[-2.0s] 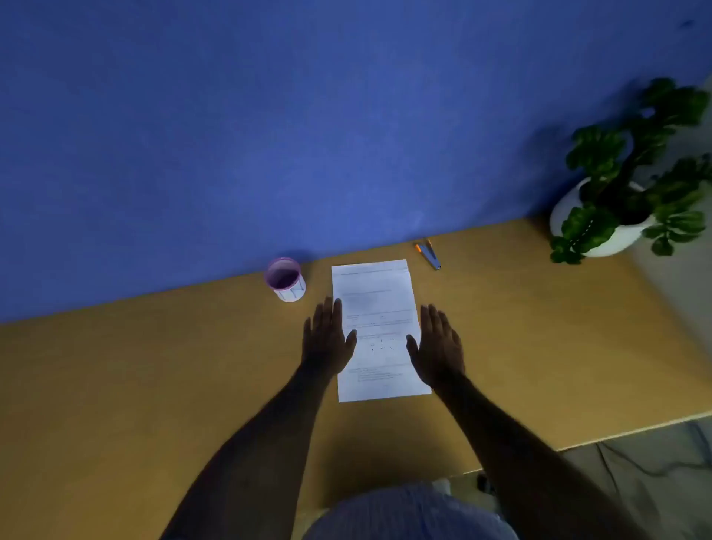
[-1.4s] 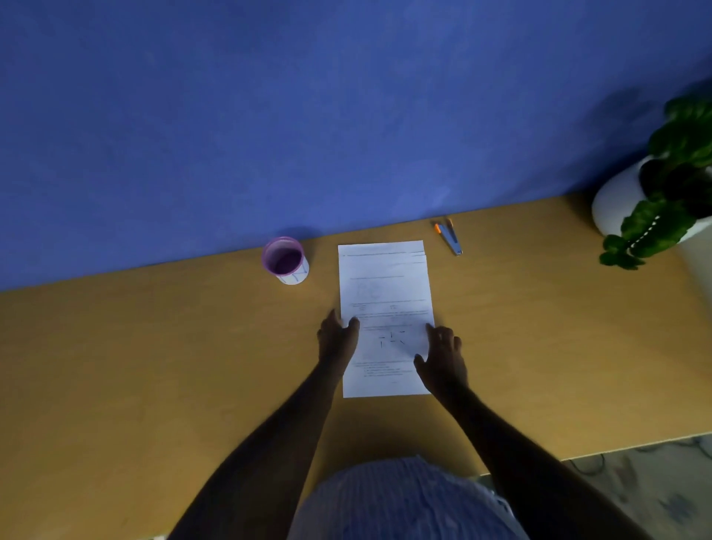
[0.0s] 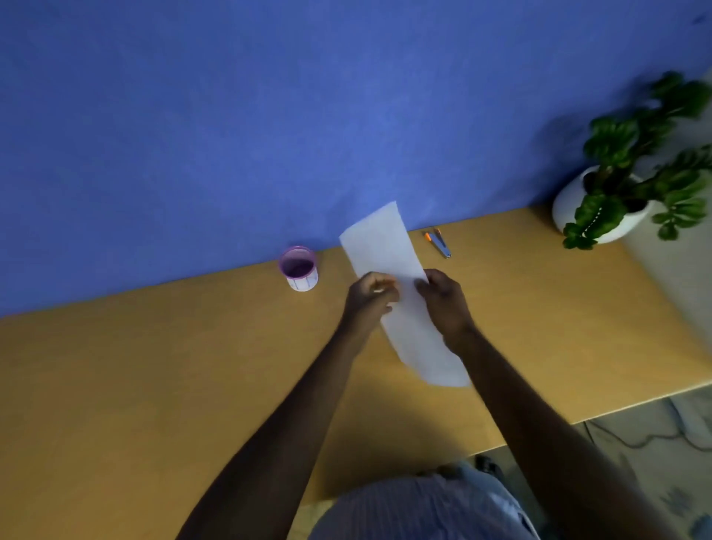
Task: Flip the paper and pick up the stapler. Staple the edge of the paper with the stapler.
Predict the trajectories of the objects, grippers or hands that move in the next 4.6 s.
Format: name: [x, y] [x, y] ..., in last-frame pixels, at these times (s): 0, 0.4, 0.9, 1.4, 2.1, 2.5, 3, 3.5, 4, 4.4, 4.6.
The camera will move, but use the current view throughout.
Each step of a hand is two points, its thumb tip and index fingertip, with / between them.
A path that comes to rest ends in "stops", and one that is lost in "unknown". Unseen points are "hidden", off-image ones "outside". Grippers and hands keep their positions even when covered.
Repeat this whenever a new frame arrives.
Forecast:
stack of white printed paper: [405, 298] [408, 323] [421, 332] [416, 329] [420, 338] [421, 342] stops
blue and orange stapler: [438, 243] [438, 243] [438, 243] [438, 243] [423, 312] [413, 325] [409, 327] [403, 322] stops
left hand: [397, 290]/[396, 285] [388, 254]/[358, 226] [387, 291]/[377, 287] [373, 296]/[363, 293] [378, 310]/[364, 292] [378, 305]/[381, 301] [387, 316]/[386, 314] stops
right hand: [419, 282]/[410, 283] [432, 296]/[425, 298] [423, 294]/[420, 286] [445, 256]/[452, 247] [429, 300]/[417, 296] [408, 320]/[409, 317] [403, 327]/[405, 317] [399, 323]/[400, 314] [399, 323]/[399, 314] [397, 322]/[399, 312] [395, 318]/[397, 310]

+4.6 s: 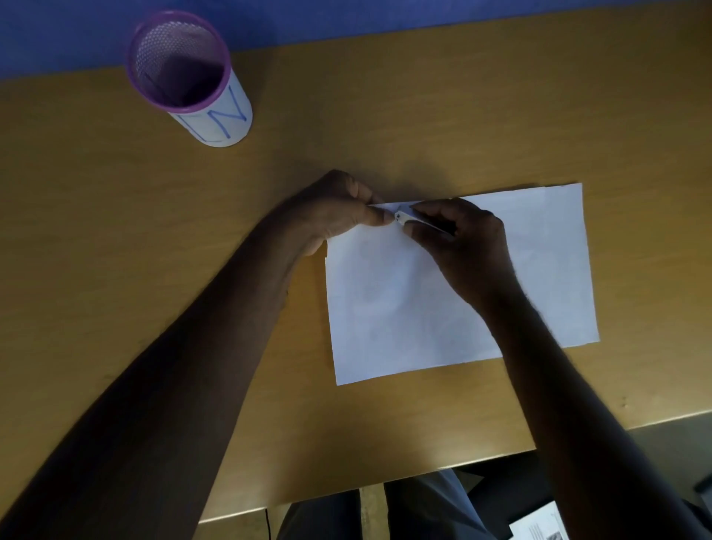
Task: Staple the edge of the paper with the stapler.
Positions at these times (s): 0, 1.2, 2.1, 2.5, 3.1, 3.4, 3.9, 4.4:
blue and orange stapler: [423, 223] [423, 235] [423, 230] [423, 229] [428, 231] [426, 230] [424, 229] [405, 253]
left hand: [387, 218]/[388, 211] [396, 212]/[392, 202] [395, 216]/[392, 202] [392, 219]/[395, 204] [398, 213]/[394, 199] [399, 214]/[394, 205] [395, 219]/[392, 203] [400, 210]/[387, 191]
right hand: [408, 224]/[413, 207] [415, 237]/[421, 221] [412, 235]/[419, 220] [408, 240]/[412, 219] [412, 235]/[416, 218] [410, 233]/[414, 218] [406, 236]/[411, 219] [395, 258]/[393, 237]

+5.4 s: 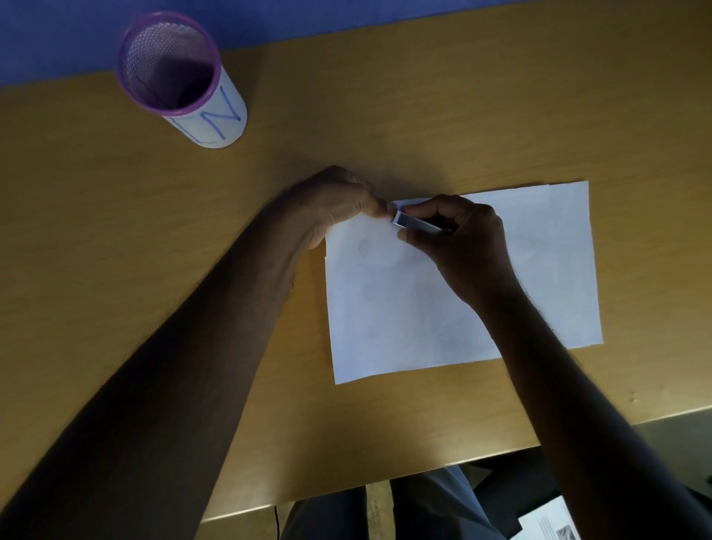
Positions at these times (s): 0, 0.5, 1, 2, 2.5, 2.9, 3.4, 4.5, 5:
blue and orange stapler: [421, 224] [422, 231] [426, 230] [424, 228] [416, 249] [428, 231] [424, 227] [486, 182] [492, 124]
left hand: [391, 216]/[387, 194] [393, 216]/[385, 193] [392, 207]/[376, 190] [393, 221]/[390, 188] [398, 214]/[384, 189] [399, 214]/[384, 185] [392, 221]/[385, 188] [398, 220]/[397, 203] [391, 224]/[390, 211]
right hand: [402, 230]/[405, 211] [393, 240]/[397, 221] [410, 230]/[414, 215] [400, 234]/[404, 210] [395, 256]/[397, 237] [408, 229]/[416, 215] [402, 228]/[408, 207] [478, 186]/[480, 152] [512, 132]/[483, 109]

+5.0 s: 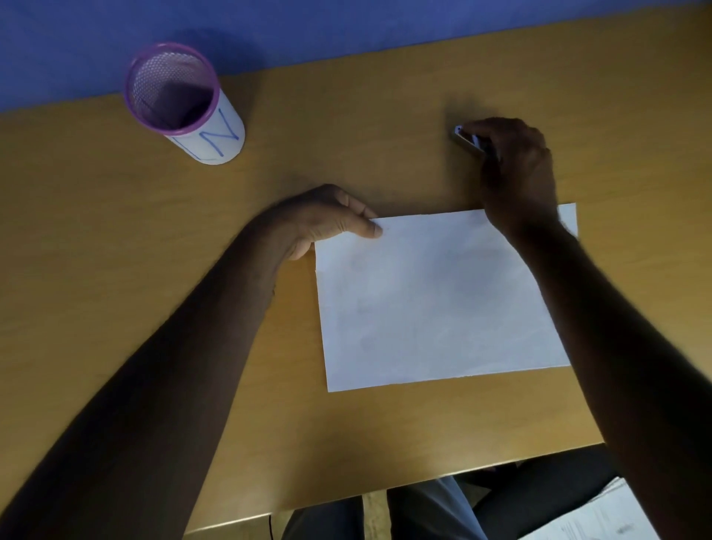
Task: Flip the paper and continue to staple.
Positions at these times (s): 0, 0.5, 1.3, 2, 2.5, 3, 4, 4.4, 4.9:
stack of white printed paper: [451, 294] [458, 290] [429, 296] [434, 258] [402, 282] [438, 278] [448, 276] stops
blue and orange stapler: [476, 143] [494, 148] [494, 148] [490, 148] [488, 148] [482, 176] [399, 250] [397, 246] [398, 242]
left hand: [382, 236]/[382, 224] [388, 227]/[396, 219] [430, 226]/[446, 208] [347, 220]/[361, 202] [331, 234]/[344, 223] [360, 228]/[370, 230] [368, 227]/[385, 228] stops
right hand: [495, 150]/[468, 129] [428, 226]/[432, 203] [446, 282]/[453, 243] [522, 239]/[547, 206] [492, 165]/[510, 131] [484, 184]/[486, 166] [389, 249]/[401, 233] [388, 246]/[402, 230] [389, 237]/[398, 222]

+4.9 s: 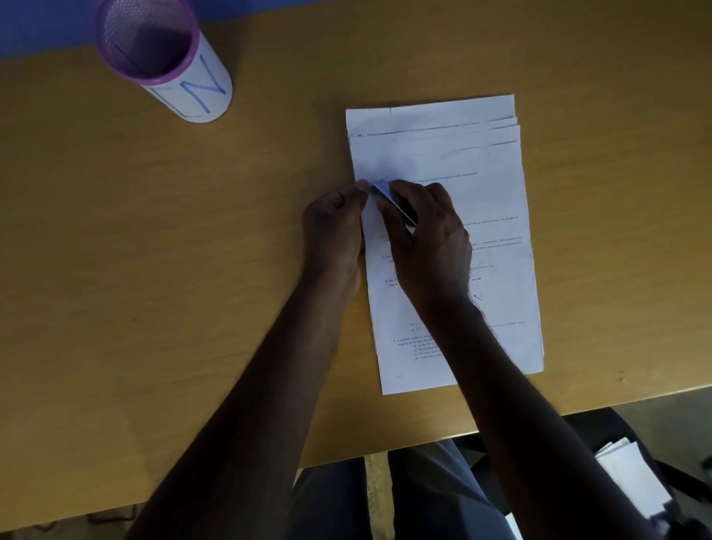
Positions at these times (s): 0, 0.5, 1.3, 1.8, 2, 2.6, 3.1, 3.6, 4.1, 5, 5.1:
blue and orange stapler: [395, 204] [396, 203] [393, 200] [399, 200] [397, 198] [394, 193] [394, 191] [391, 190] [402, 183] [422, 182] [425, 182]
left hand: [365, 188]/[378, 187] [366, 187]/[381, 192] [367, 188]/[381, 189] [365, 187]/[378, 195] [365, 188]/[380, 192] [367, 187]/[381, 190] [370, 187]/[383, 187] [369, 187]/[383, 185] [368, 188]/[383, 191] [367, 210]/[353, 183] [367, 212]/[352, 184]
right hand: [386, 199]/[397, 184] [388, 195]/[394, 179] [383, 188]/[393, 173] [389, 181]/[389, 172] [381, 184]/[391, 171] [375, 185]/[389, 167] [377, 183]/[391, 170] [376, 179]/[390, 164] [388, 178]/[397, 160] [406, 170]/[406, 169] [409, 169]/[410, 170]

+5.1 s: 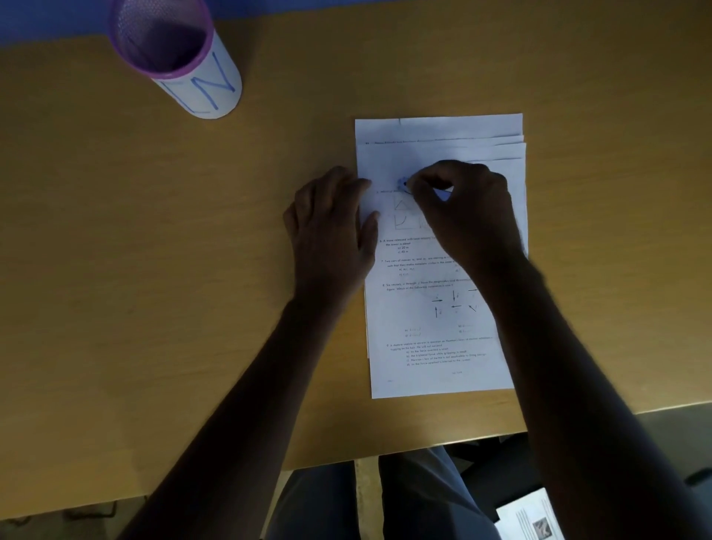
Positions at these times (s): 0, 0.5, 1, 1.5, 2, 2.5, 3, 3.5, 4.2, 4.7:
blue and orange stapler: [429, 190] [457, 197] [427, 183] [423, 191] [411, 197] [435, 183] [452, 198] [486, 203] [499, 218] [495, 204]
right hand: [414, 176]/[415, 177] [444, 197]/[442, 172] [415, 191]/[412, 166] [410, 193]/[409, 167] [402, 204]/[399, 167] [430, 196]/[428, 164] [437, 201]/[448, 172] [480, 202]/[482, 178] [396, 235]/[403, 193] [489, 206]/[503, 179]

